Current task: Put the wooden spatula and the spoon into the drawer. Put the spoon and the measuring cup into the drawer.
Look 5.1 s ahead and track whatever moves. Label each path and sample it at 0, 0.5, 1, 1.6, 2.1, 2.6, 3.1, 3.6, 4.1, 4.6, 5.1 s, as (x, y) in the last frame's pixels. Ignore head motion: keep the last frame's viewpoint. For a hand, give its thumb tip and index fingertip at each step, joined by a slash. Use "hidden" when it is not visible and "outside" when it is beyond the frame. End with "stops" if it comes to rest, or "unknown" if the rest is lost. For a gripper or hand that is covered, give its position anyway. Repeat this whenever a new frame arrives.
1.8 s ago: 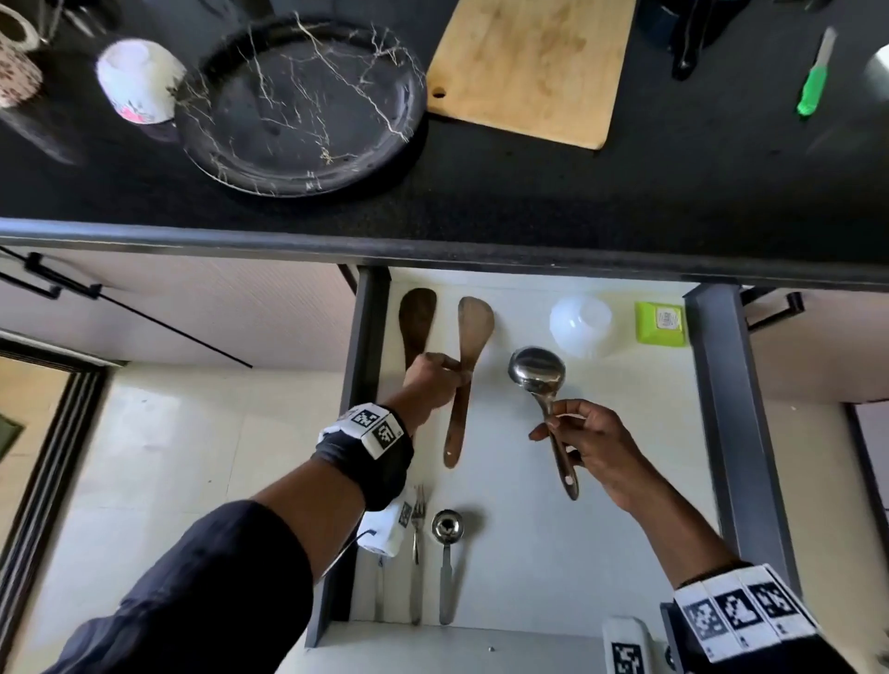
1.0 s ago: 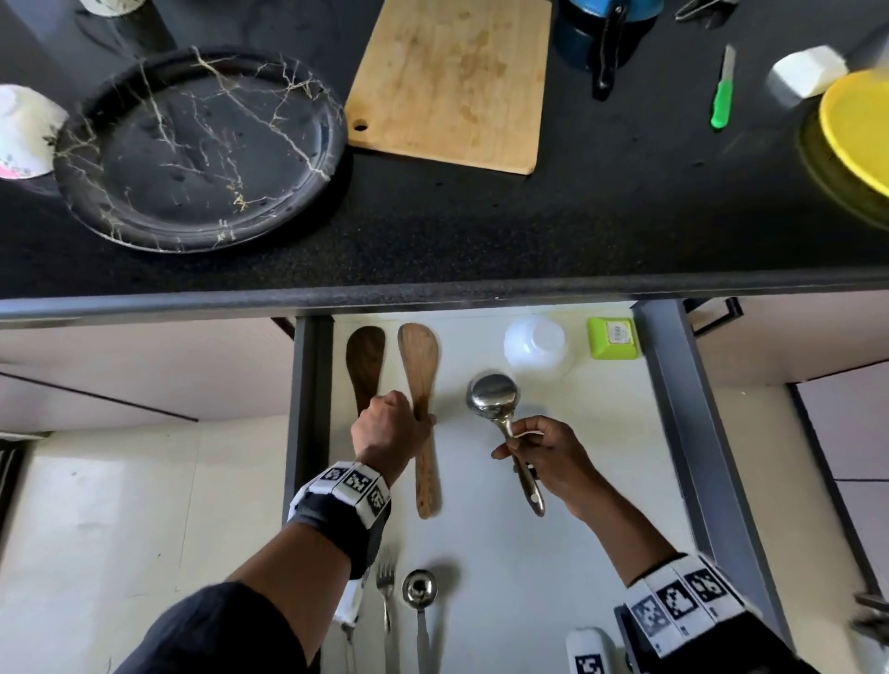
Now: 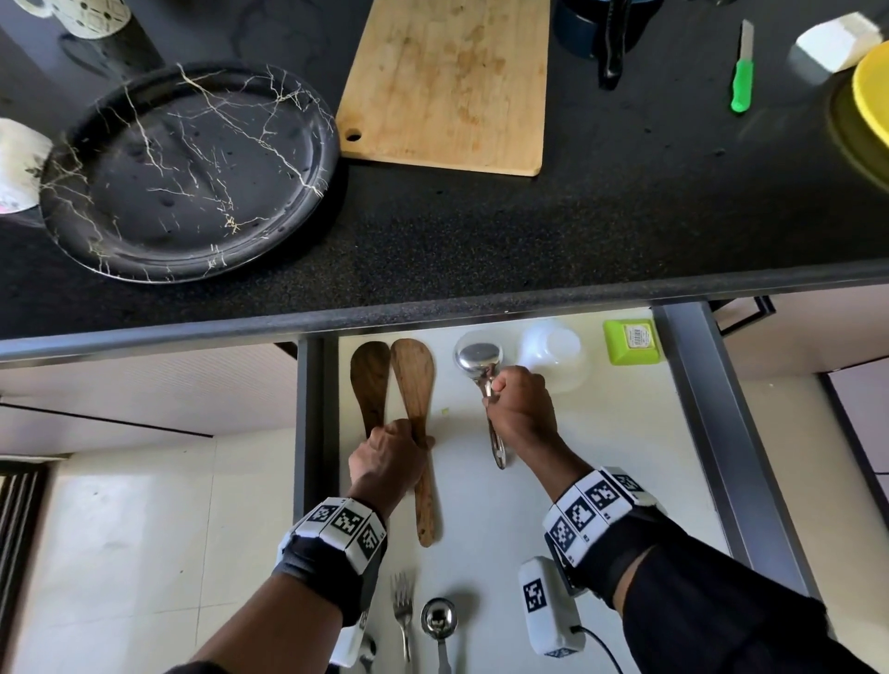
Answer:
small steel teaspoon: hidden hidden hidden outside outside outside outside outside outside (696, 15) (818, 56)
left hand: (431, 433)/(411, 438) (428, 432)/(408, 439) (483, 420)/(449, 430) outside/(854, 462) outside outside outside outside outside outside/(724, 42) (843, 51)/(850, 84)
right hand: (488, 399)/(497, 388) (474, 398)/(483, 395) (537, 430)/(543, 409) outside outside outside outside outside outside outside outside/(883, 43)

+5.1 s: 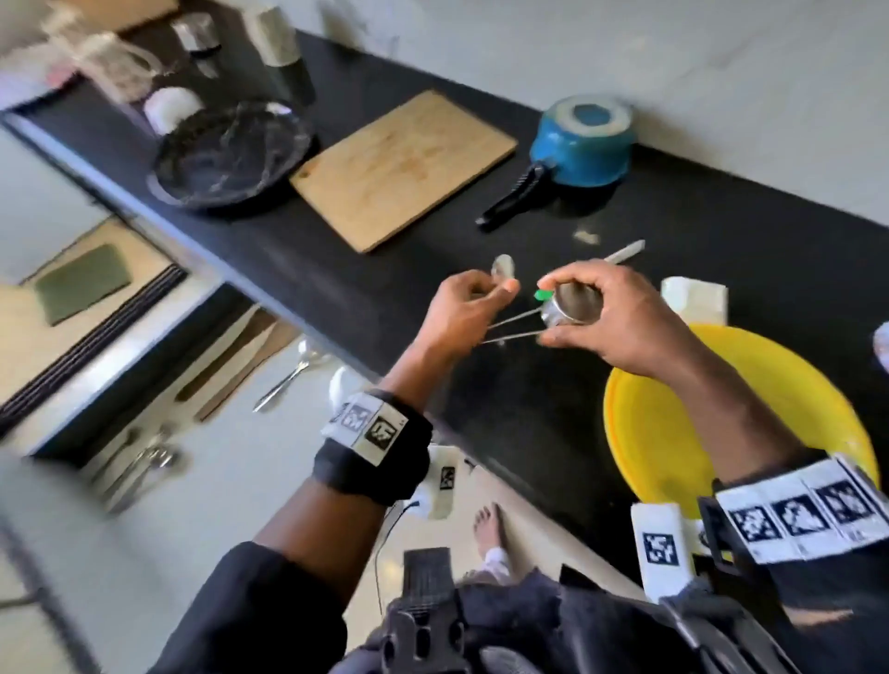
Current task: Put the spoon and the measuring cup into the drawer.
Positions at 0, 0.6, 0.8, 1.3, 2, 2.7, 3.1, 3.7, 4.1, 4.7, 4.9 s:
small steel teaspoon: (500, 275) (290, 529) (227, 542) (150, 482) (189, 378) (150, 365) (155, 370) (133, 393) (128, 467) (133, 494) (126, 498)
steel measuring cup with wire handle: (567, 307) (356, 513) (313, 516) (294, 454) (269, 410) (249, 374) (256, 376) stops
left hand: (515, 282)/(500, 306) (300, 532)/(305, 551) (236, 548)/(232, 563) (154, 475)/(153, 500) (191, 374)/(190, 389) (158, 367)/(154, 380) (158, 374)/(161, 387) (141, 407)/(145, 404) (87, 464)/(121, 446) (46, 510)/(96, 480) (38, 511)/(86, 486)
right hand: (537, 345)/(539, 293) (336, 569)/(324, 492) (301, 560)/(282, 506) (292, 466)/(273, 456) (261, 415)/(245, 411) (246, 386)/(229, 359) (251, 387)/(237, 361) (144, 388)/(151, 396) (159, 458)/(161, 455) (163, 481)/(172, 471) (153, 482)/(167, 476)

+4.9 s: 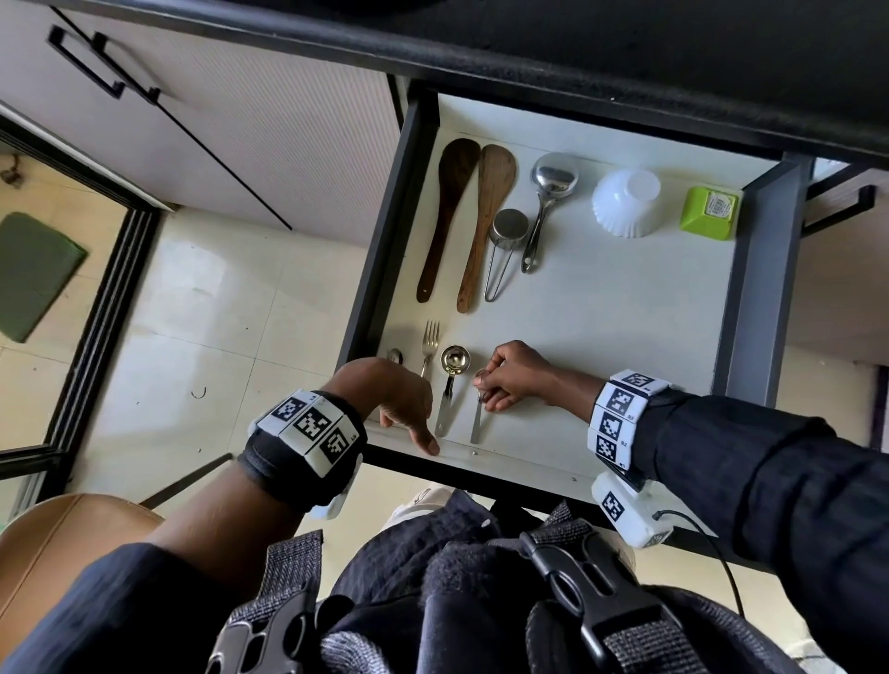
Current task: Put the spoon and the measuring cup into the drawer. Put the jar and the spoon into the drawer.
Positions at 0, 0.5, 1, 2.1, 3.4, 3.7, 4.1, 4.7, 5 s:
left hand: (437, 448)/(423, 415) (433, 454)/(434, 422) (429, 456)/(435, 421) (427, 456)/(431, 410) (471, 365)/(439, 288) (651, 379)/(635, 318) outside outside outside
right hand: (476, 385)/(490, 372) (486, 386)/(491, 372) (495, 389)/(493, 375) (477, 388)/(487, 361) (519, 360)/(530, 324) (700, 397)/(697, 333) outside outside outside

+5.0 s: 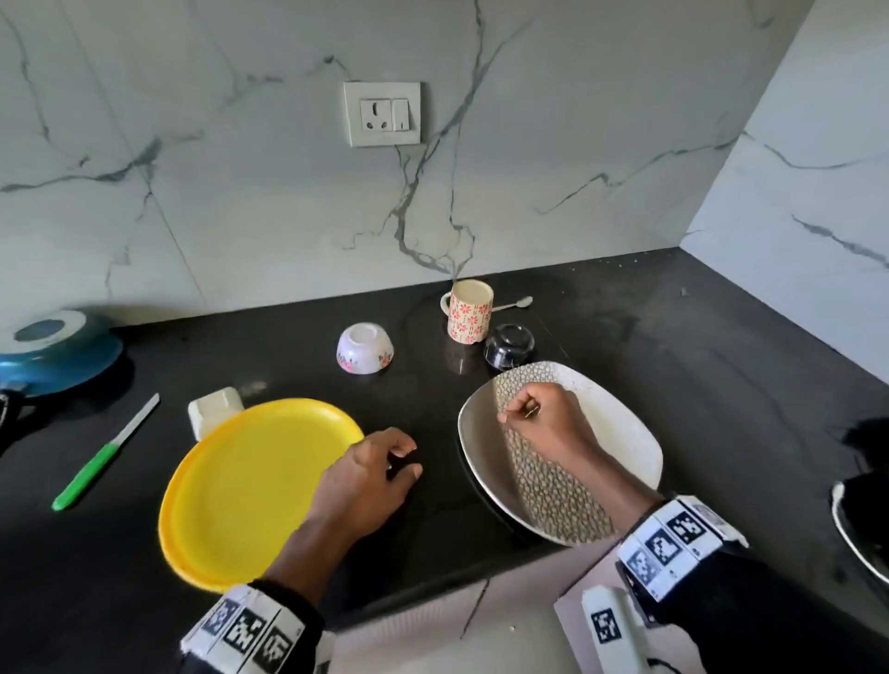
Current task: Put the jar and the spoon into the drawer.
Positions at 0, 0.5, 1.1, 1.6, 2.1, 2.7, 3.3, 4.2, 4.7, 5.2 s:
small glossy black jar: (510, 346) (503, 343) (479, 311) (417, 317) (346, 364) outside outside outside outside outside
small steel teaspoon: (514, 304) (514, 304) (508, 304) (503, 305) (507, 246) hidden hidden hidden outside hidden
left hand: (417, 471)/(412, 449) (456, 384)/(440, 346) (513, 331)/(466, 289) (456, 331)/(409, 295) (391, 367)/(334, 351) outside outside outside unknown
right hand: (498, 423)/(510, 423) (489, 348)/(511, 320) (492, 279)/(488, 280) (496, 312)/(495, 305) (505, 247)/(508, 248) outside unknown

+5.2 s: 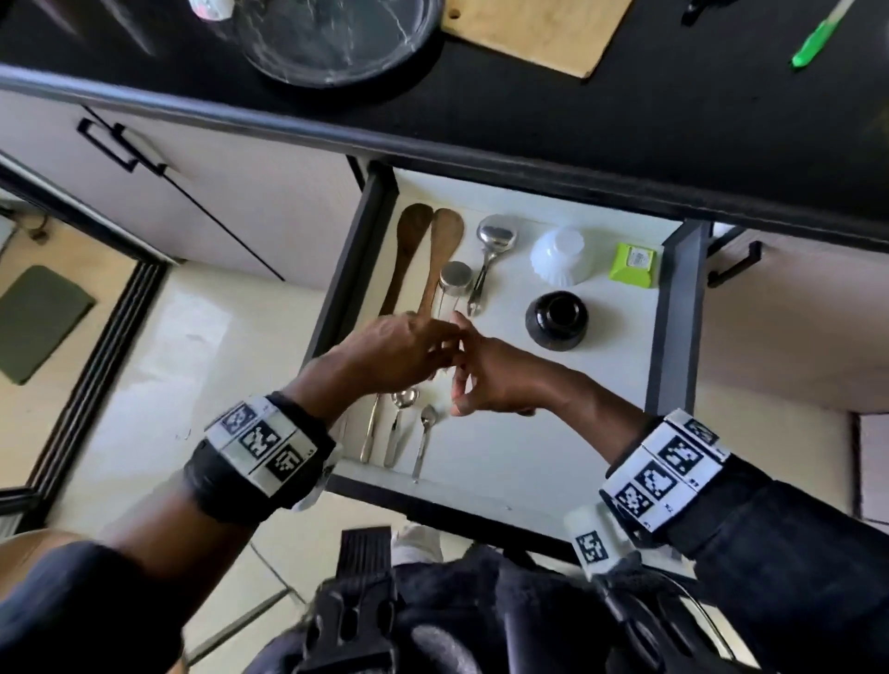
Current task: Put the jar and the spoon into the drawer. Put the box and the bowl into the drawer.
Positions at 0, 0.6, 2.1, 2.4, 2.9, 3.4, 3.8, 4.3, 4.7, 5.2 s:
small steel teaspoon: (482, 354) (437, 375) (443, 438) (441, 445) (447, 444) stops
left hand: (459, 353)/(461, 340) (384, 426)/(387, 418) (343, 501)/(334, 467) (366, 483)/(359, 452) (374, 487)/(357, 462) (372, 488)/(359, 463) (420, 398)/(435, 335) (687, 341)/(694, 282) outside outside/(871, 98)
right hand: (458, 406)/(449, 311) (440, 363)/(444, 357) (448, 439)/(451, 416) (448, 426)/(452, 420) (455, 418)/(452, 407) (444, 430)/(451, 405) (464, 399)/(478, 370) (748, 356)/(763, 326) outside outside

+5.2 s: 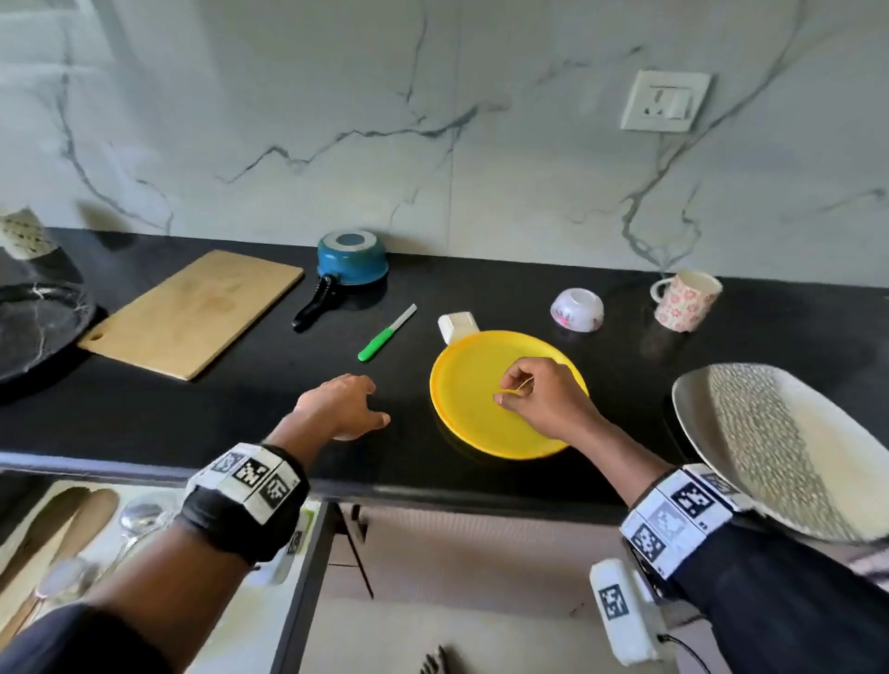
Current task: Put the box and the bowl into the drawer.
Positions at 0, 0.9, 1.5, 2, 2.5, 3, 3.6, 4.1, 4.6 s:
small white square box: (457, 327) (450, 333) (434, 295) (363, 358) outside outside outside outside outside
small white floral bowl: (576, 308) (577, 307) (554, 299) (447, 345) (260, 582) outside (232, 619) (231, 606) (233, 611)
left hand: (388, 421)/(372, 389) (454, 343)/(468, 318) (443, 308)/(433, 280) (378, 356)/(351, 328) outside outside outside outside outside
right hand: (494, 402)/(503, 394) (598, 321)/(602, 300) (545, 308)/(561, 272) (446, 349)/(443, 308) (255, 654)/(233, 551) outside/(179, 644) outside/(241, 585) (222, 664)/(249, 561) outside/(301, 627)

